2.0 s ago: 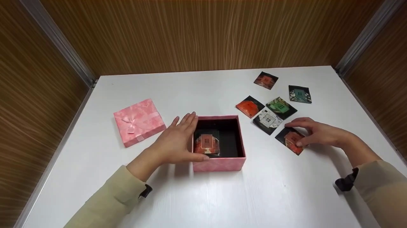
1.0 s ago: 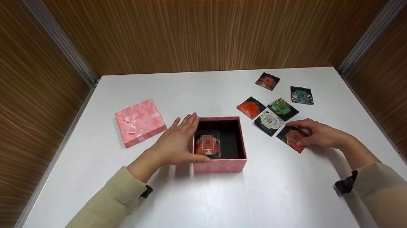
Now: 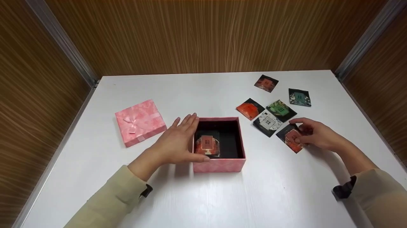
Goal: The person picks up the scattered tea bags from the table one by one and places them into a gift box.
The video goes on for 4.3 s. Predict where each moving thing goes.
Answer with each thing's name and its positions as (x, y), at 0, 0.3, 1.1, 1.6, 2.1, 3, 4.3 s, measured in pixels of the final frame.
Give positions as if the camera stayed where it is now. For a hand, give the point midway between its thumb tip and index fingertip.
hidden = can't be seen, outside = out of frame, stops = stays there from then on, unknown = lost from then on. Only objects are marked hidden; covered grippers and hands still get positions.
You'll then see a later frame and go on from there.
red and black tea bag: (293, 138) (294, 137) (289, 118) (258, 119) (230, 126) (211, 139) (206, 142)
right hand: (296, 130) (298, 128) (297, 112) (267, 113) (240, 122) (218, 132) (214, 139)

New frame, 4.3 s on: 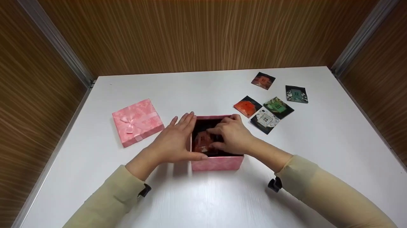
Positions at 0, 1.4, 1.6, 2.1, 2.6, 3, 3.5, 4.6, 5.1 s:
teal and black tea bag: (296, 94) (296, 94) (296, 94) (296, 94) (296, 93) (296, 93) (296, 92) (303, 103) (308, 106)
right hand: (212, 137) (259, 87) (282, 78) (308, 79) (304, 89) (301, 90) (301, 91) (305, 101) (309, 104)

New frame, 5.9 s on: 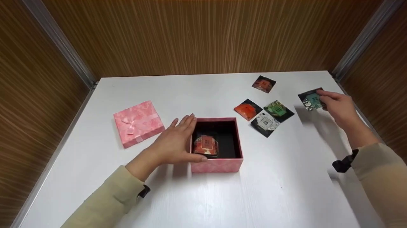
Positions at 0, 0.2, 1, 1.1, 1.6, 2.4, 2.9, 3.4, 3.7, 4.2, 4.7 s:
teal and black tea bag: (313, 99) (308, 95) (269, 99) (263, 101) (233, 121) (211, 137) (207, 141) (205, 142) (203, 142) (204, 142) (207, 142)
right hand: (321, 92) (315, 89) (277, 95) (272, 98) (242, 117) (217, 130) (213, 136) (211, 139) (211, 140) (213, 140) (220, 131)

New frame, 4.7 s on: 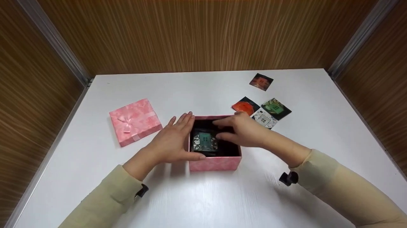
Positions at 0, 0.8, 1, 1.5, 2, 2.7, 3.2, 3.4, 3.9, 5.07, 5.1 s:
green and black tea bag: (276, 108) (276, 108) (276, 108) (276, 108) (275, 108) (276, 107) (277, 107) (277, 107) (279, 108) (290, 101) (290, 100)
right hand: (218, 129) (281, 88) (284, 93) (285, 98) (283, 101) (280, 103) (280, 103) (280, 103) (285, 106) (295, 96) (295, 95)

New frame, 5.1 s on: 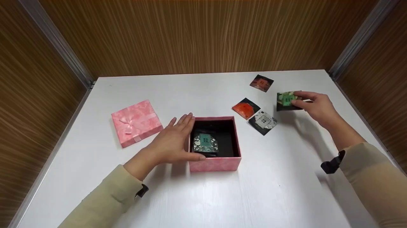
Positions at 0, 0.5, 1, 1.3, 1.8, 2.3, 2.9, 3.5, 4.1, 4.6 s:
green and black tea bag: (289, 101) (254, 102) (230, 119) (220, 125) (211, 132) (204, 138) (202, 139) (205, 141) stops
right hand: (295, 96) (264, 98) (240, 115) (230, 122) (217, 130) (211, 137) (212, 138) (236, 105) (269, 102) (271, 115)

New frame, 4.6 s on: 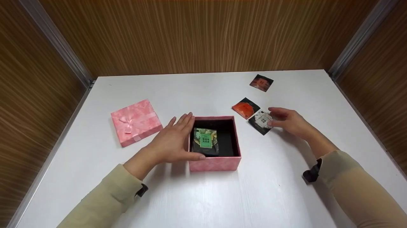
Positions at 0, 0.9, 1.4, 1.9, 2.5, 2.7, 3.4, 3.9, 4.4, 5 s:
white and black tea bag: (262, 122) (262, 121) (262, 120) (263, 119) (263, 117) (264, 117) (267, 114) (266, 107) (245, 105) (214, 123)
right hand: (271, 114) (269, 118) (269, 119) (270, 118) (274, 112) (274, 110) (280, 106) (279, 103) (259, 105) (226, 123)

